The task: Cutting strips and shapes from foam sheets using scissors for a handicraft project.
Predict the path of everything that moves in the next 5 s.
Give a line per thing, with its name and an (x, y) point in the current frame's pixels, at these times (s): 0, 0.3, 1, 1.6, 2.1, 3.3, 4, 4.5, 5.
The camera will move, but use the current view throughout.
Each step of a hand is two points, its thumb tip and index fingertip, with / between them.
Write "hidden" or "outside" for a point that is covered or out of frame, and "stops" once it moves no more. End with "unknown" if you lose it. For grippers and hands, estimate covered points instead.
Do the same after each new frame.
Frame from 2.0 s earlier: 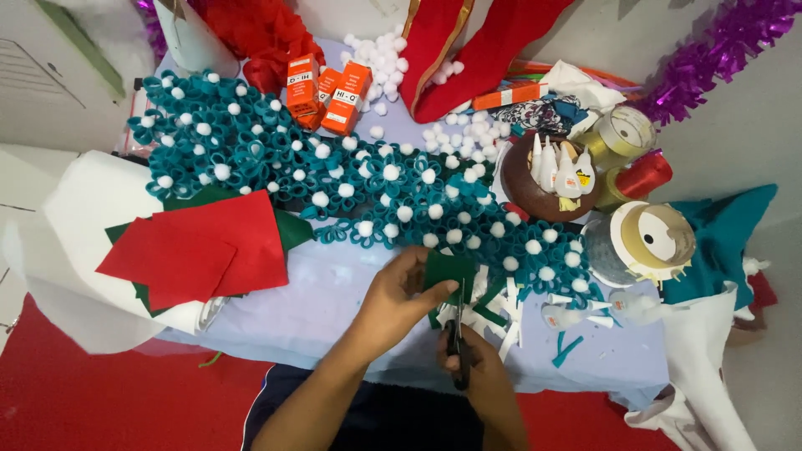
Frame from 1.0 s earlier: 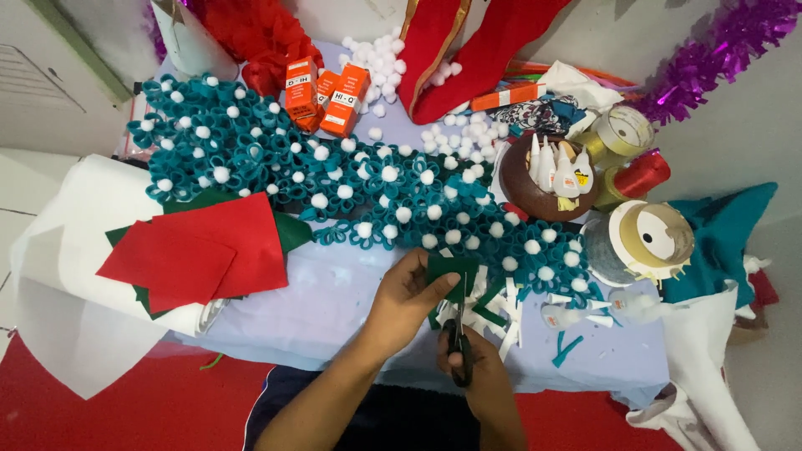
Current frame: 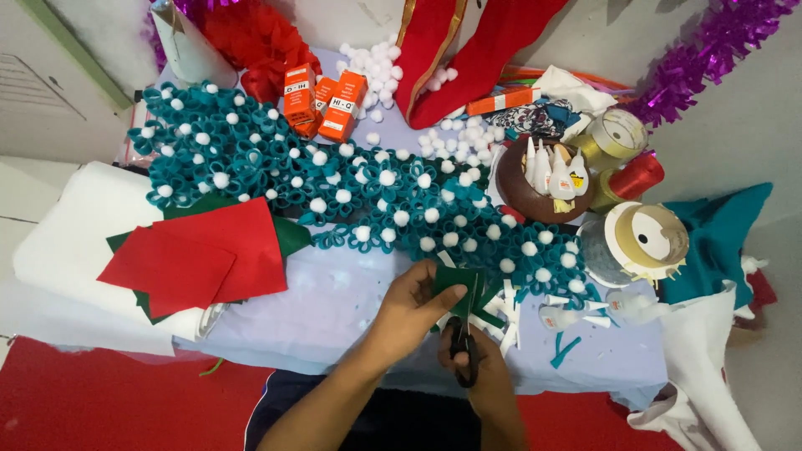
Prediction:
black-handled scissors: (465, 333) (464, 332) (470, 330) (468, 341) (482, 330) (453, 348) (452, 338) stops
small dark green foam piece: (457, 286) (455, 284) (458, 288) (443, 265) (464, 259) (454, 265) stops
left hand: (461, 289)/(446, 290) (460, 286)/(447, 290) (464, 290)/(452, 292) (434, 269)/(419, 256) (450, 278)/(467, 256) (447, 282)/(453, 257) stops
right hand: (461, 352)/(442, 347) (462, 352)/(442, 343) (468, 342)/(448, 343) (498, 345)/(430, 355) (497, 331)/(442, 345) (445, 364)/(421, 345) (446, 348)/(429, 347) (447, 345)/(434, 348) (448, 347)/(429, 334)

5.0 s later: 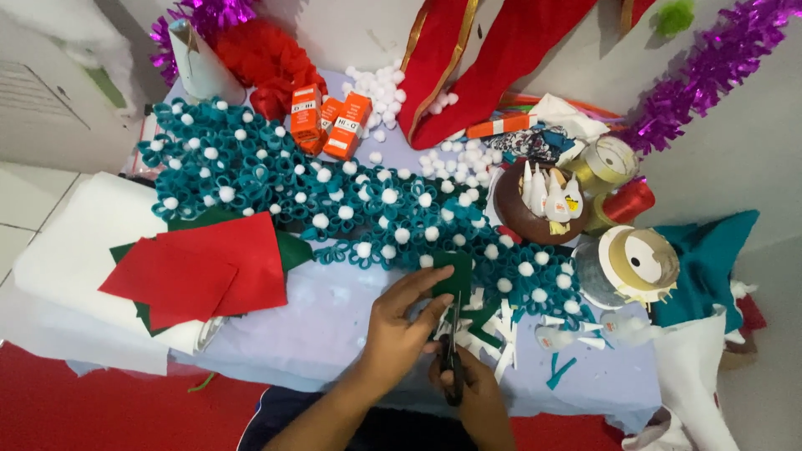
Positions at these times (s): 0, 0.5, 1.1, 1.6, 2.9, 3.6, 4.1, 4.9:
black-handled scissors: (452, 351) (452, 348) (456, 347) (457, 343) (462, 341) (468, 339) (459, 361) (457, 358)
small dark green foam piece: (452, 277) (452, 276) (459, 283) (459, 281) (460, 292) (467, 297) (458, 283) (464, 290)
left hand: (446, 299)/(449, 270) (445, 298)/(449, 270) (452, 305)/(458, 277) (453, 305)/(457, 274) (461, 314)/(467, 283) (465, 318)/(475, 289) (451, 303)/(454, 273) (452, 308)/(460, 278)
right hand: (446, 363)/(427, 350) (445, 361)/(428, 362) (448, 359)/(432, 358) (451, 355)/(433, 360) (456, 352)/(438, 357) (462, 349)/(445, 354) (454, 377)/(429, 368) (447, 369)/(433, 362)

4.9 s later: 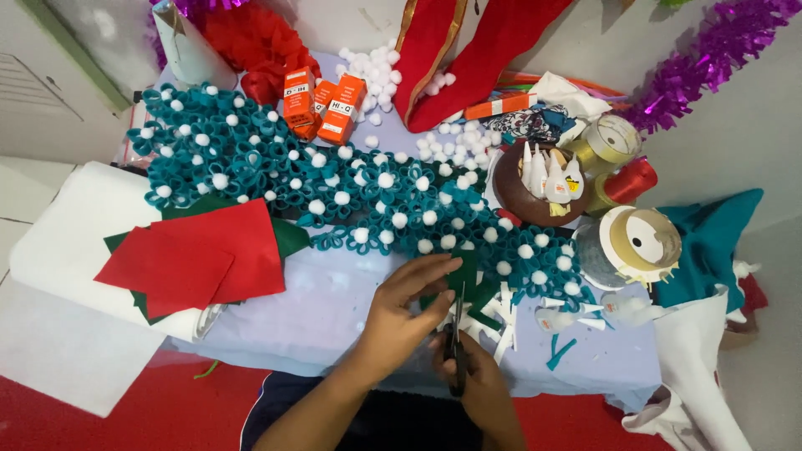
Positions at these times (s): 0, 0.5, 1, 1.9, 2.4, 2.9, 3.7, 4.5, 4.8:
black-handled scissors: (456, 343) (455, 343) (456, 339) (452, 340) (459, 336) (458, 333) (464, 330) (477, 326) (477, 323)
small dark green foam piece: (461, 274) (461, 275) (461, 274) (458, 272) (465, 281) (465, 277) (470, 285) (472, 291) (456, 299)
left hand: (449, 293)/(457, 263) (448, 294)/(455, 264) (449, 295)/(455, 262) (445, 292)/(452, 260) (454, 302)/(462, 268) (453, 299)/(460, 265) (458, 304)/(469, 269) (457, 308)/(470, 276) (441, 309)/(465, 283)
right hand: (446, 354)/(433, 347) (444, 355)/(432, 346) (442, 356)/(433, 347) (442, 355)/(431, 351) (451, 353)/(436, 343) (448, 348)/(437, 349) (455, 341)/(442, 341) (471, 339)/(449, 341) (502, 334)/(460, 333)

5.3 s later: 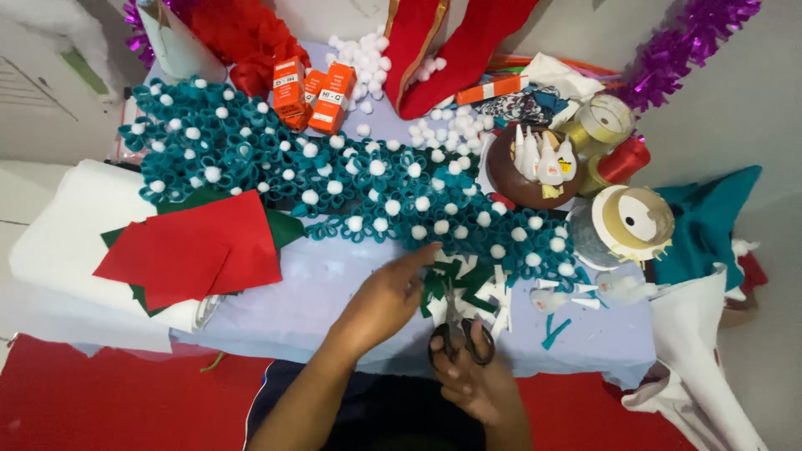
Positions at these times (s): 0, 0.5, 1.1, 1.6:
black-handled scissors: (455, 319) (481, 321) (443, 321) (450, 366)
left hand: (417, 285)/(438, 245) (433, 287)/(438, 253) (359, 298)/(373, 286) (399, 272)/(406, 267)
right hand: (479, 321)/(434, 344) (508, 333)/(458, 350) (462, 324)/(418, 348) (475, 377)/(425, 410)

